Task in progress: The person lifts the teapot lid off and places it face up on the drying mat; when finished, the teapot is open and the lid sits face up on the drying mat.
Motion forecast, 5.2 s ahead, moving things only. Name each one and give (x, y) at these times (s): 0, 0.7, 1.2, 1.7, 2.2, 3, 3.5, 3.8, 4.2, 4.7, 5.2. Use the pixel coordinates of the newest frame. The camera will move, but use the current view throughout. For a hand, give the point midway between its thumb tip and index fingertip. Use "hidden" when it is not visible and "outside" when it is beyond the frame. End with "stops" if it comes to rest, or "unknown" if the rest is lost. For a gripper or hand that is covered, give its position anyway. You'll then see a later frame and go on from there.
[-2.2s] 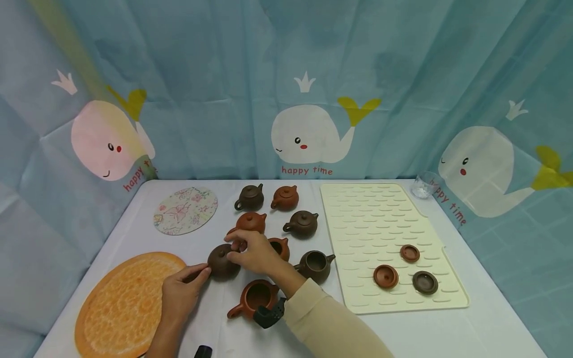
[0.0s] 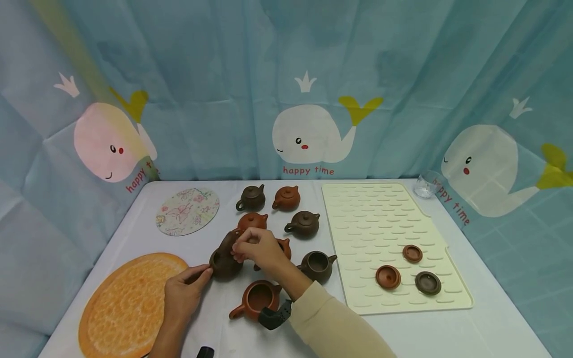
dark brown teapot lid: (231, 245) (248, 238) (272, 237) (309, 235) (346, 234) (377, 234) (378, 242) (377, 246) (376, 250) stops
right hand: (227, 246) (244, 233) (263, 239) (303, 237) (340, 235) (374, 235) (374, 242) (372, 246) (371, 251) (370, 254) (374, 249)

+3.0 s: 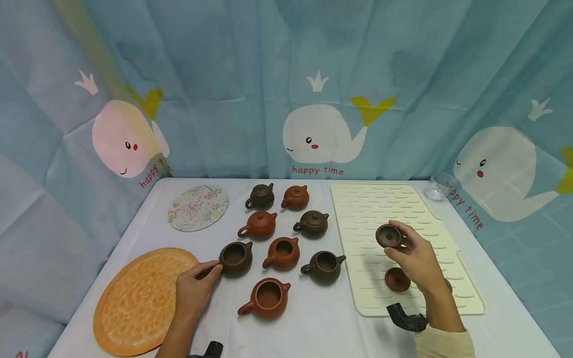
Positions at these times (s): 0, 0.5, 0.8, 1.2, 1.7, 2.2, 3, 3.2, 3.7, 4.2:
dark brown teapot lid: (388, 236) (388, 243) (386, 248) (385, 252) stops
left hand: (212, 266) (212, 266) (212, 266) (212, 266) (213, 266) (211, 265) (215, 235) (231, 228) (271, 209) (292, 207)
right hand: (384, 236) (384, 244) (382, 248) (380, 253) (379, 255) (383, 250) (391, 221) (379, 216) (338, 200) (320, 202)

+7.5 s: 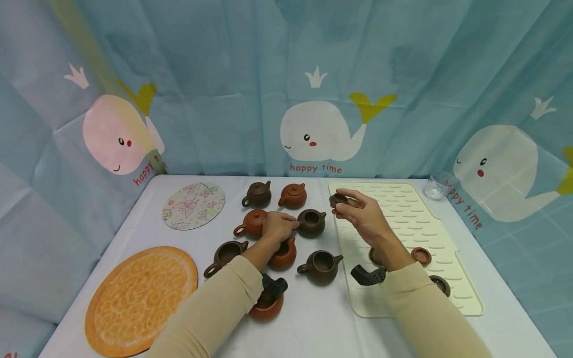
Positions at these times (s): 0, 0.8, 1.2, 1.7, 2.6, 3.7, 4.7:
small dark brown teapot lid: (339, 200) (387, 202) (406, 207) (411, 220) (407, 233) stops
left hand: (292, 223) (292, 223) (292, 223) (292, 224) (293, 224) (289, 218) (237, 206)
right hand: (333, 198) (380, 202) (398, 207) (405, 220) (401, 235) (407, 222) (398, 212)

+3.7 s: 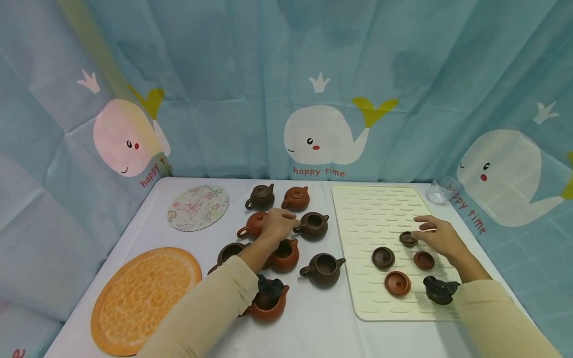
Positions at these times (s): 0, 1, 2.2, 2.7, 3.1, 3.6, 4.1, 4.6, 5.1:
left hand: (292, 220) (241, 207) (234, 223) (238, 229) stops
right hand: (409, 226) (400, 215) (354, 202) (326, 199) (299, 200) (278, 205) (264, 211) (252, 214) (250, 218)

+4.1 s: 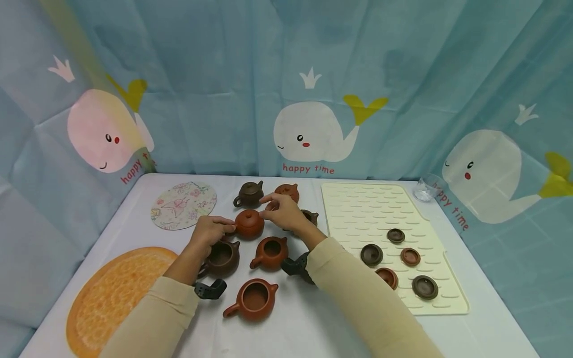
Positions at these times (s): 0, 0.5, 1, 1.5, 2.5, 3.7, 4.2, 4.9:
red clay teapot lid: (249, 217) (248, 217) (246, 217) (246, 216) (258, 204) (288, 198) (308, 200) (335, 199)
right hand: (253, 209) (241, 212) (239, 217) (240, 214) (257, 208) (279, 197) (300, 202) (327, 201)

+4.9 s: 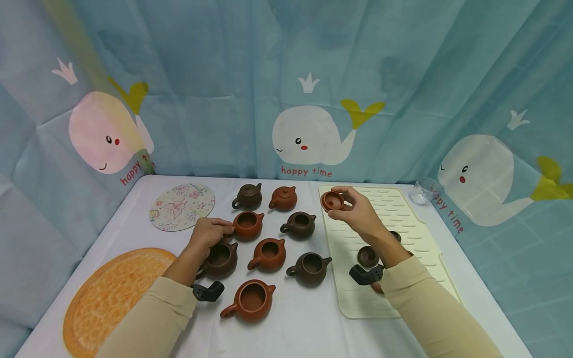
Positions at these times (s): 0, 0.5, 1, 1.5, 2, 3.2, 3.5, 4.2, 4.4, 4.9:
red clay teapot lid: (332, 201) (344, 204) (352, 210) (357, 219) (356, 228) stops
left hand: (225, 229) (225, 229) (225, 229) (225, 229) (225, 230) (224, 227) (220, 220) (234, 202) (242, 198) (256, 198)
right hand: (325, 203) (336, 205) (345, 211) (351, 220) (350, 228) (358, 225) (364, 216) (348, 200) (340, 197) (324, 191)

